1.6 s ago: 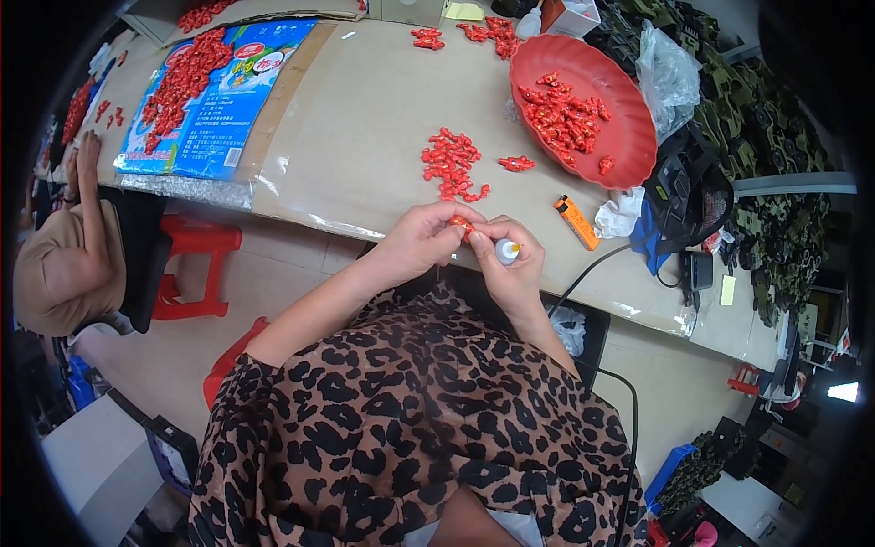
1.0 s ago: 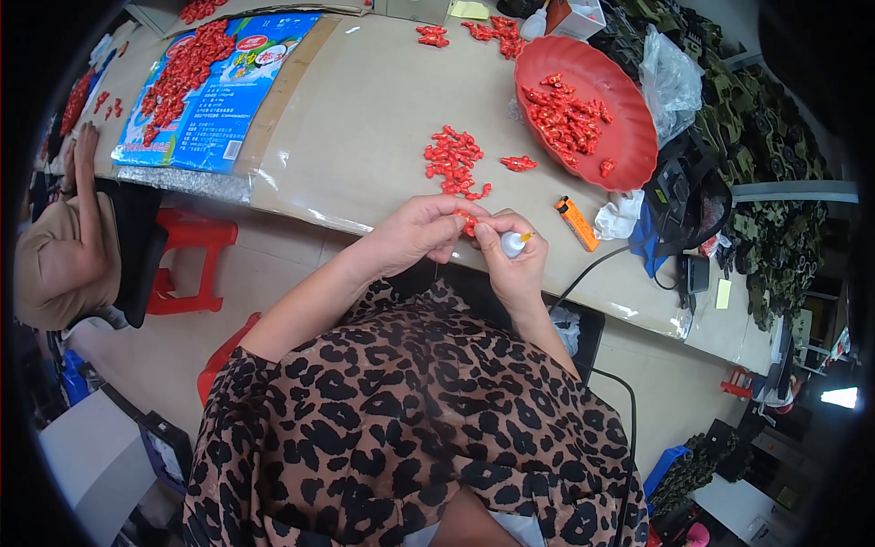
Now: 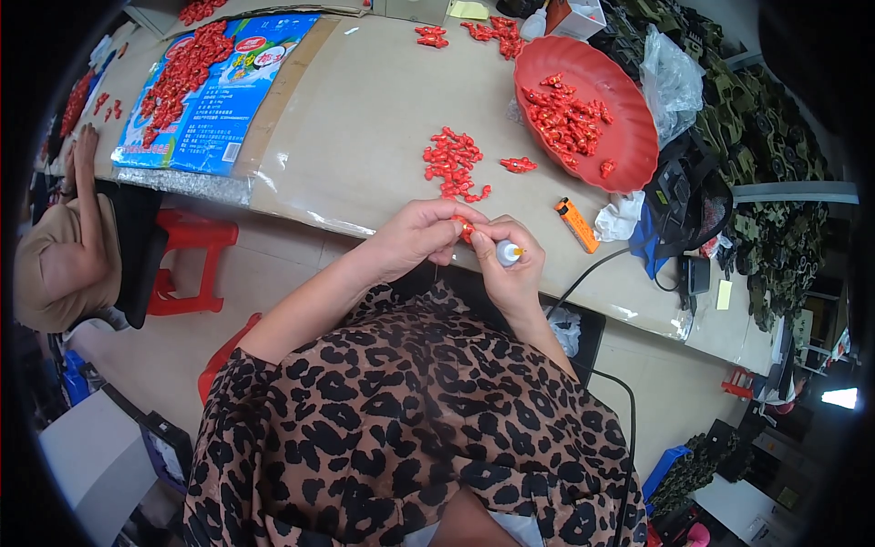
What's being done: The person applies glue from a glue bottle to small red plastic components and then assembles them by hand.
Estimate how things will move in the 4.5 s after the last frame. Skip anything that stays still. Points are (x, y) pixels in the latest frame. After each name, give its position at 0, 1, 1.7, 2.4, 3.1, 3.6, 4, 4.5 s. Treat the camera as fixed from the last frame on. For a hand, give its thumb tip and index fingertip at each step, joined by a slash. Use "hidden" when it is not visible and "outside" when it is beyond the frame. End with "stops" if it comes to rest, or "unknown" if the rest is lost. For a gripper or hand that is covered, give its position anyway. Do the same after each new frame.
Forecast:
white glue bottle with yellow nozzle: (507, 253) (501, 268) (505, 273) (508, 272) (495, 271) (497, 267) (501, 264) (505, 257)
assembled red plastic figure: (463, 228) (462, 237) (470, 239) (474, 242) (458, 235) stops

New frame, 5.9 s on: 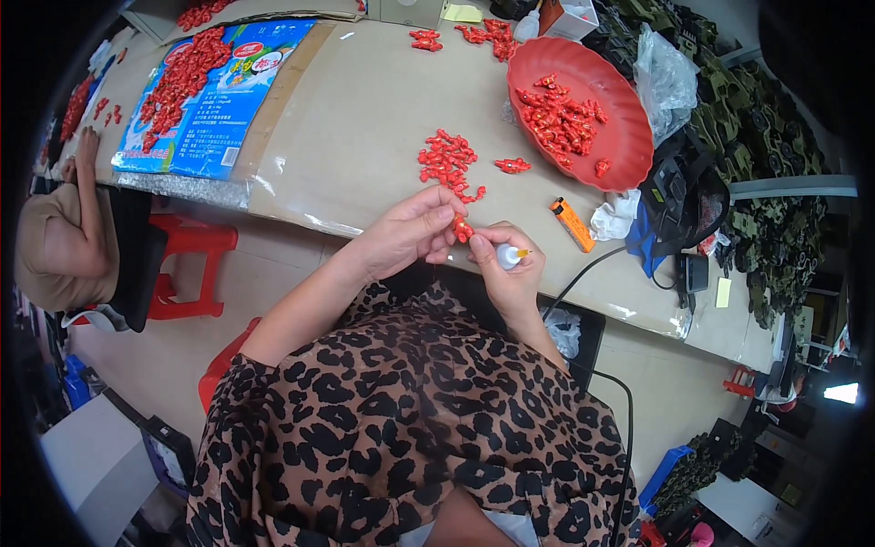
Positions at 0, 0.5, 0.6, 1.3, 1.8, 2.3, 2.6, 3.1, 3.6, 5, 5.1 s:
white glue bottle with yellow nozzle: (509, 256) (518, 257) (536, 260) (532, 252) (522, 236) (524, 236) (521, 235) (518, 240) stops
assembled red plastic figure: (461, 228) (470, 220) (483, 219) (514, 180) stops
handful of red plastic pieces: hidden hidden hidden (186, 81) (186, 81) (184, 79) (183, 78) (228, 60) outside stops
left hand: (451, 211)/(464, 216) (462, 230)/(471, 214) (471, 228)/(480, 212) (469, 139)/(472, 132) (370, 9)/(368, 5) (232, 41)/(198, 46) (214, 61)/(183, 77) (239, 68)/(227, 58) (231, 53)/(226, 51) (322, 28)/(300, 25) (321, 31)/(304, 26)
right hand: (473, 242)/(475, 238) (484, 247)/(490, 232) (497, 245)/(505, 228) (503, 245)/(517, 221) (512, 244)/(522, 221) (515, 243)/(527, 221) (512, 242)/(525, 220) (506, 247)/(522, 222) stops

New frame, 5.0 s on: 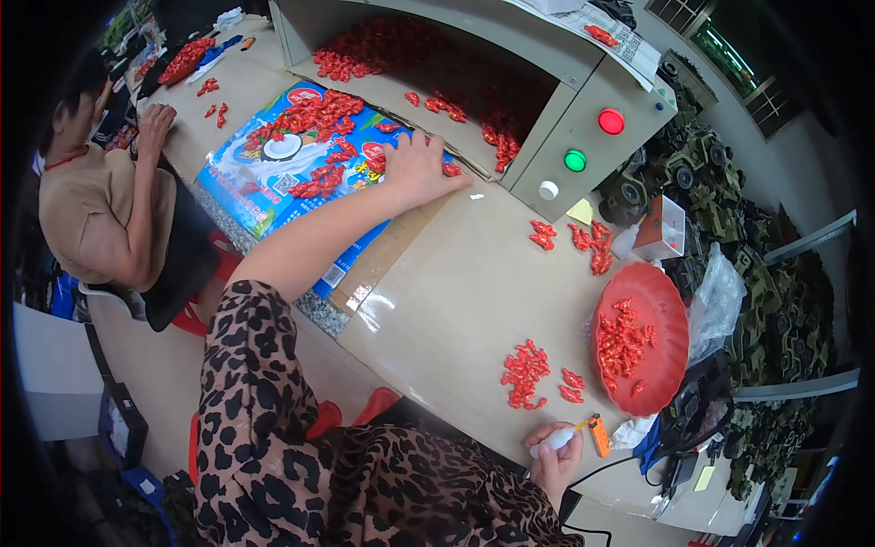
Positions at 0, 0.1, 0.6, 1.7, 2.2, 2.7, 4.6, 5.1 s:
red plastic figure body: hidden hidden hidden hidden hidden hidden (492, 152) (479, 303)
left hand: (450, 164)/(430, 146) (448, 165)/(434, 150) (419, 159)/(421, 150) (407, 75)/(405, 79) (376, 176)/(357, 142) (362, 160)/(356, 150) (492, 174)/(490, 161) (478, 276)/(498, 296)
right hand: (542, 447)/(558, 429) (542, 447)/(558, 429) (544, 446)/(558, 428) (550, 448)/(561, 431) (541, 444)/(556, 427) (542, 444)/(556, 428) (544, 446)/(556, 425) (566, 434)/(565, 409)

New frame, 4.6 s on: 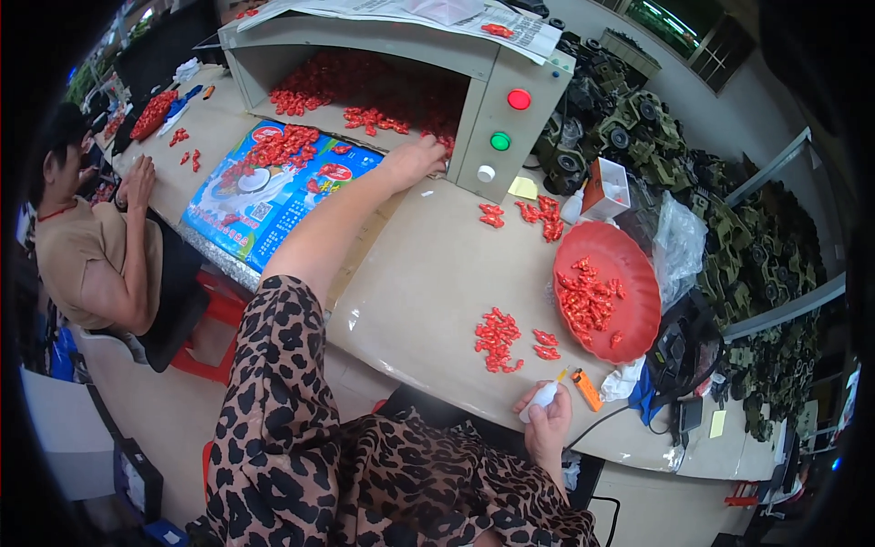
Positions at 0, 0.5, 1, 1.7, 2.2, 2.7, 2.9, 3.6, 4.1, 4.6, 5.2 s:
white glue bottle with yellow nozzle: (541, 398) (542, 387) (558, 379) (557, 375) (549, 393) stops
red plastic figure body: (440, 153) (444, 281) (484, 361) (492, 362) stops
left hand: (443, 172)/(440, 161) (438, 256)/(461, 272) (482, 353)/(497, 351) (497, 377)/(503, 351) (496, 378)/(489, 359) unknown
right hand: (533, 406)/(543, 386) (551, 390)/(546, 367) (575, 383)/(566, 369) (568, 379)/(564, 364) (542, 394)/(555, 383) stops

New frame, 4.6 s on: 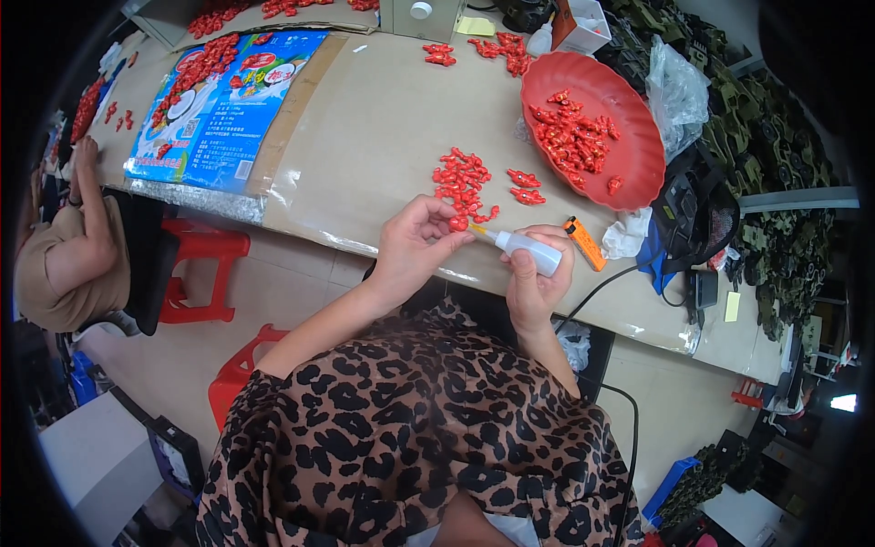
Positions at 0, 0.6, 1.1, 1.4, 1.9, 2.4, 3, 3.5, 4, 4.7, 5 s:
white glue bottle with yellow nozzle: (529, 250) (530, 252) (531, 252) (531, 252) (541, 235) (531, 240) stops
right hand: (518, 253)/(538, 240) (518, 254)/(537, 240) (521, 252)/(538, 240) (521, 253)/(538, 241) (562, 232)/(546, 223) (533, 238)/(536, 229) (522, 243)/(530, 233) (522, 245)/(529, 234) (524, 243)/(528, 234) (534, 238)/(538, 233) (528, 237)/(534, 233)

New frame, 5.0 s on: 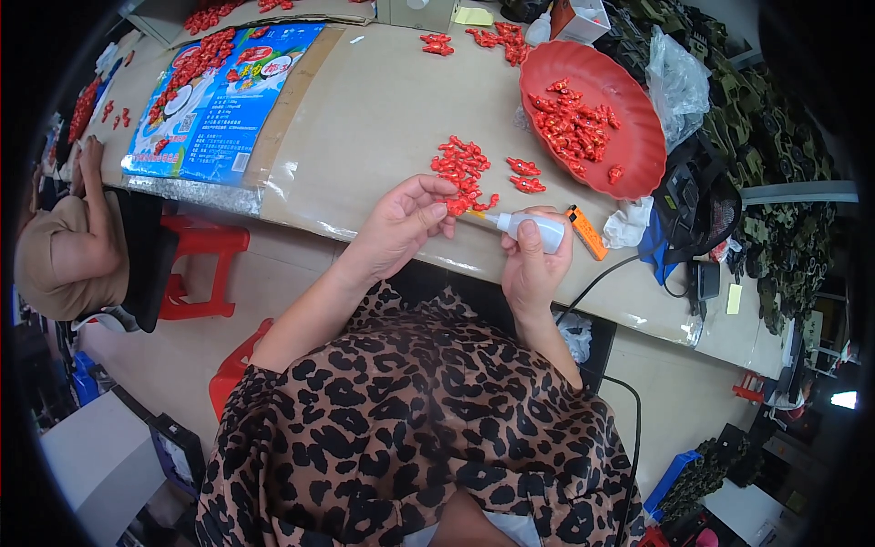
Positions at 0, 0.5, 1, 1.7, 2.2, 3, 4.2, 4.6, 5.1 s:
white glue bottle with yellow nozzle: (530, 230) (530, 230) (532, 231) (526, 235) (554, 220) (517, 205) (542, 250) (535, 252) (529, 250)
red plastic figure body: (457, 205) (454, 206) (451, 204) (450, 210) (448, 205) (452, 211) (483, 243) stops
small red plastic limb piece: (494, 200) (494, 200) (494, 200) (494, 200) (494, 200) (491, 198) (502, 244) (495, 245) (491, 242)
left hand: (445, 207)/(456, 193) (446, 211)/(455, 189) (450, 218)/(450, 185) (451, 221)/(450, 187) (441, 211)/(448, 184) (435, 206)/(447, 202) (471, 235)/(486, 233) stops
right hand: (528, 224)/(534, 221) (528, 226)/(533, 223) (533, 227)/(536, 223) (512, 232)/(531, 226) (547, 224)/(562, 201) (497, 205)/(511, 201) (514, 242)/(509, 248) (507, 241)/(503, 250) (498, 242)/(499, 252)

